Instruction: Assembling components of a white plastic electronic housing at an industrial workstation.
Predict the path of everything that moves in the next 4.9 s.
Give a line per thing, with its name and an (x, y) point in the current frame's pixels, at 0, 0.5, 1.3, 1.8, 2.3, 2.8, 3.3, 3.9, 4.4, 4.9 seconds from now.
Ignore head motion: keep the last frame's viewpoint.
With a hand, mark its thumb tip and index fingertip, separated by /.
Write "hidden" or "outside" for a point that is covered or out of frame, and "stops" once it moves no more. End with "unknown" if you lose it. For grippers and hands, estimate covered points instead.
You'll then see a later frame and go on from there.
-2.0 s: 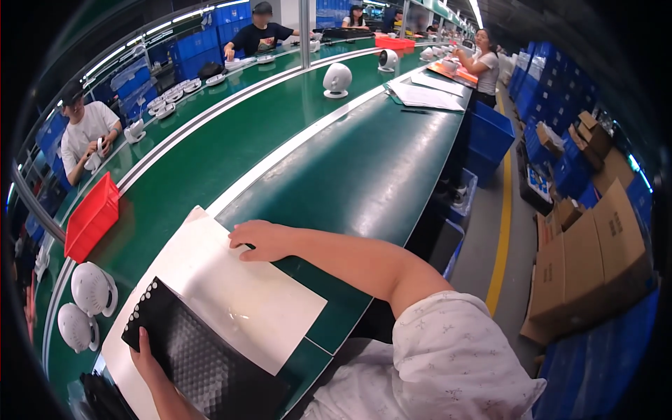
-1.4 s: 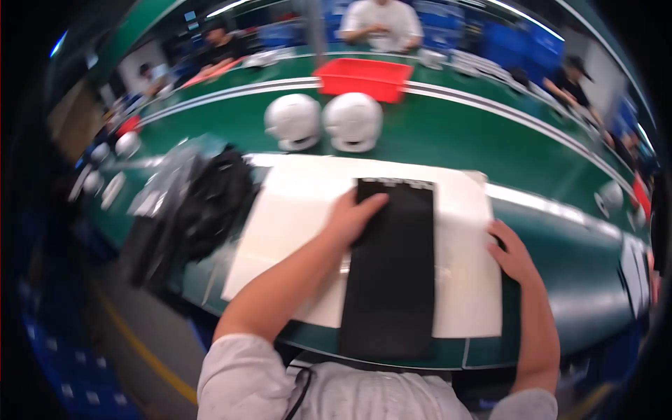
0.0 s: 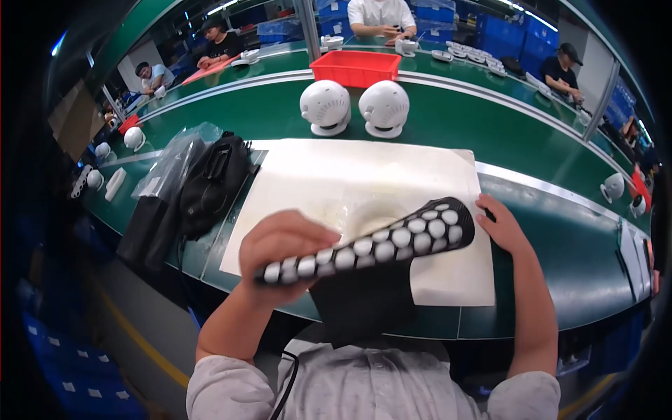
black sheet of adhesive pads: (362, 275) (290, 309) (313, 274) (348, 313) (359, 312) (360, 305) (358, 302) (355, 303) (370, 304) (393, 298)
white plastic housing with ring base: (384, 107) (384, 107) (410, 105) (387, 180) (373, 227) stops
left hand: (337, 266)/(326, 248) (218, 293)/(242, 282) (288, 267)/(282, 254) (322, 319)/(302, 311) (331, 309)/(315, 308) (335, 310)/(318, 290) (340, 304)/(321, 296) (334, 302)/(318, 297) (351, 309)/(332, 303) (370, 302)/(361, 285)
right hand: (480, 218)/(478, 204) (474, 204)/(471, 191) (402, 137)/(408, 127) (443, 148)/(436, 148) (426, 258)/(424, 216) (397, 299)/(396, 273) (403, 289)/(407, 272) (400, 294)/(405, 278) (405, 296)/(410, 259) (425, 193)/(455, 121)

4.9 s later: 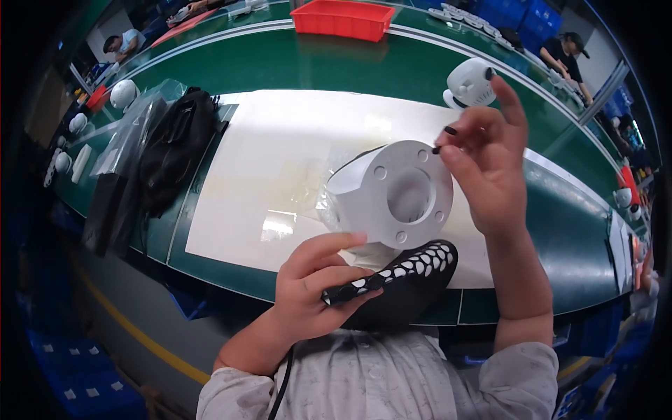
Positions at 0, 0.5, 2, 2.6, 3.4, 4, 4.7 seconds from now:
black sheet of adhesive pads: (404, 286) (401, 280) (386, 290) (382, 289) (399, 286) (395, 282) (366, 277)
white plastic housing with ring base: (391, 195) (378, 188) (378, 197) (383, 196) (388, 194) (390, 187) (446, 121)
left hand: (373, 288)/(366, 271) (370, 281)/(369, 257) (376, 275)/(360, 262) (374, 272)/(365, 260) (373, 273)/(364, 261) (372, 271)/(365, 256) (336, 277)/(314, 265)
right hand: (451, 161)/(497, 81) (434, 169)/(455, 117) (415, 236)/(416, 228) (418, 269)/(420, 265) (442, 235)/(443, 212) (441, 233)/(446, 218) (464, 137)/(454, 127)

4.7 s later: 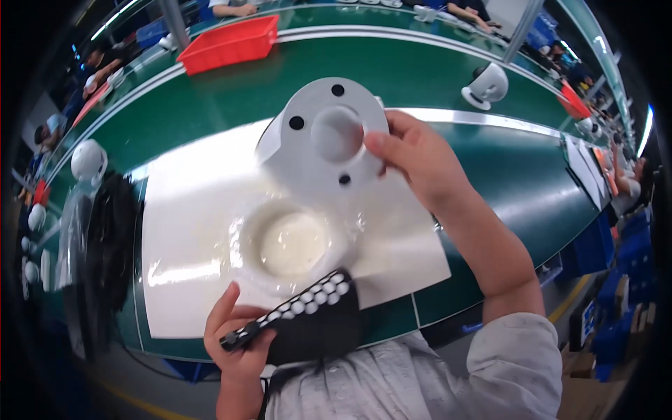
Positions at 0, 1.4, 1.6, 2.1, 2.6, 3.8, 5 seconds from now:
black sheet of adhesive pads: (310, 320) (296, 322) (292, 321) (294, 324) (290, 332) (310, 296) (312, 305)
white plastic housing with ring base: (323, 139) hidden (496, 83) stops
white plastic housing with ring base: (486, 85) (395, 50) (268, 201) (256, 237) (256, 237) (241, 230) (195, 255)
left hand: (278, 331)/(256, 323) (280, 304)/(271, 285) (274, 316)/(262, 297) (271, 328)/(256, 313) (283, 324)/(269, 315) (287, 301)/(267, 295) (298, 305)/(280, 293)
right hand: (364, 140)/(354, 129) (466, 70)/(474, 54) (331, 142)/(317, 131) (320, 172)/(321, 145) (301, 311)/(288, 312) (286, 172)/(271, 106) (279, 228)/(244, 210)

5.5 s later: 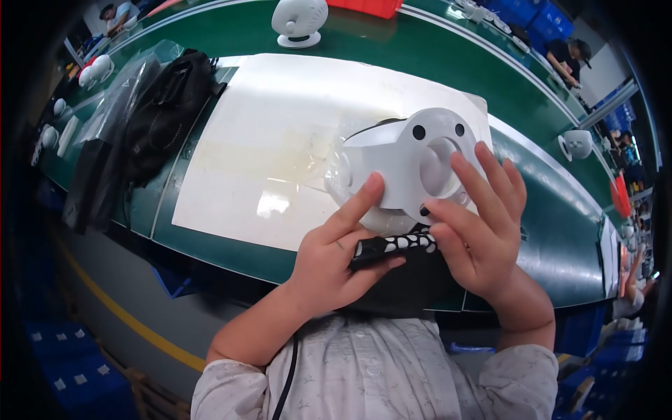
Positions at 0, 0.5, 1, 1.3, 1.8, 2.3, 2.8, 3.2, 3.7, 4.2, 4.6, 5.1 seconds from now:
black sheet of adhesive pads: (407, 275) (411, 284) (416, 281) (418, 274) (416, 266) (354, 258) (345, 248) (353, 252) (369, 274) (361, 271) (400, 275) (383, 293)
white plastic housing with ring base: (410, 168) (412, 194) (421, 189) (430, 178) (426, 159) (536, 98) (538, 87) stops
white plastic housing with ring base: (299, 20) (299, 20) (299, 20) (299, 20) (299, 20) (299, 20) (299, 20) (421, 7) (419, 135) (410, 152) stops
left hand: (393, 262)/(390, 235) (398, 265)/(382, 257) (393, 272)/(379, 262) (393, 261)/(380, 246) (395, 261)/(380, 246) (327, 238)/(318, 224) (315, 244)/(303, 231) (316, 234)/(311, 204) (342, 264)/(333, 250) (325, 264)/(302, 226) (369, 266)/(349, 256) (379, 274)/(358, 276)
right hand: (440, 229)/(441, 204) (433, 268)/(449, 207) (454, 258)/(515, 227) (472, 213)/(499, 152) (472, 186)/(469, 157) (522, 115)/(524, 104) (417, 82)/(414, 81) (409, 58)/(415, 48) (465, 96)/(458, 104) (415, 267)/(433, 187) (457, 254)/(482, 196) (421, 273)/(413, 256)

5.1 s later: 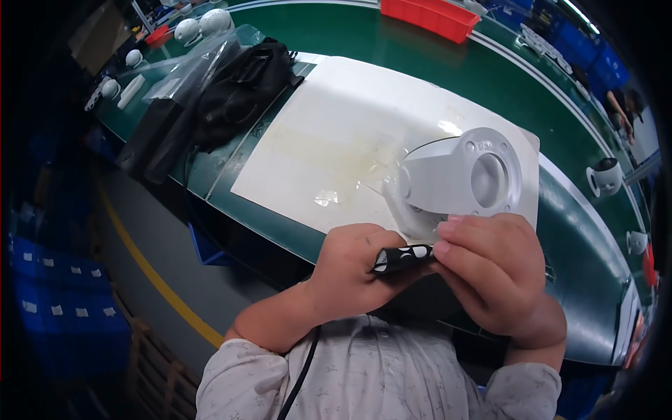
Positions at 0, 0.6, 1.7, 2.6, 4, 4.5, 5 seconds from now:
black sheet of adhesive pads: (415, 281) (409, 282) (409, 275) (445, 274) (435, 277) stops
left hand: (414, 268)/(396, 264) (415, 271)/(407, 262) (416, 260)/(404, 254) (423, 273)/(415, 246) (429, 264)/(415, 250) stops
right hand: (450, 268)/(447, 249) (427, 272)/(443, 271) (428, 278)/(428, 284) (511, 155)/(527, 97) (481, 230)/(484, 225) (488, 230)/(489, 224) (485, 242)/(485, 222)

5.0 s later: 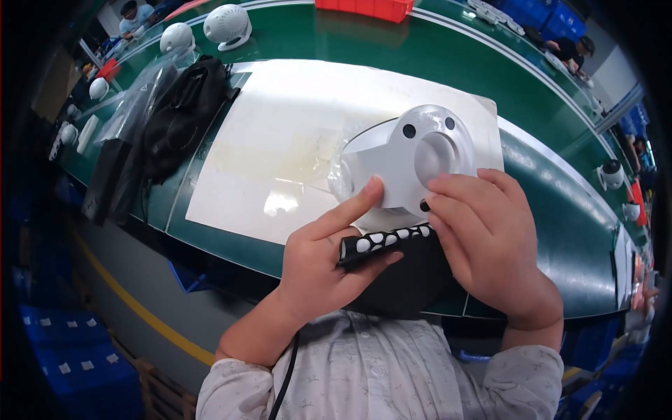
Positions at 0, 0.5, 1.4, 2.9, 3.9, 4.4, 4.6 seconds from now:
black sheet of adhesive pads: (401, 271) (407, 270) (401, 262) (331, 246) (352, 245) (347, 270) (337, 260)
white plastic housing with ring base: (407, 166) (413, 170) (430, 163) (492, 90) (558, 107) stops
left hand: (387, 256)/(374, 244) (387, 259)/(378, 242) (386, 256)/(378, 241) (304, 237)/(289, 200) (331, 223)/(302, 185) (319, 263)/(292, 242) (306, 249)/(284, 234)
right hand: (447, 225)/(442, 204) (463, 235)/(454, 186) (434, 287)/(416, 291) (508, 109)/(504, 97) (391, 239)/(392, 174) (402, 255)/(404, 231) (391, 246)/(382, 206)

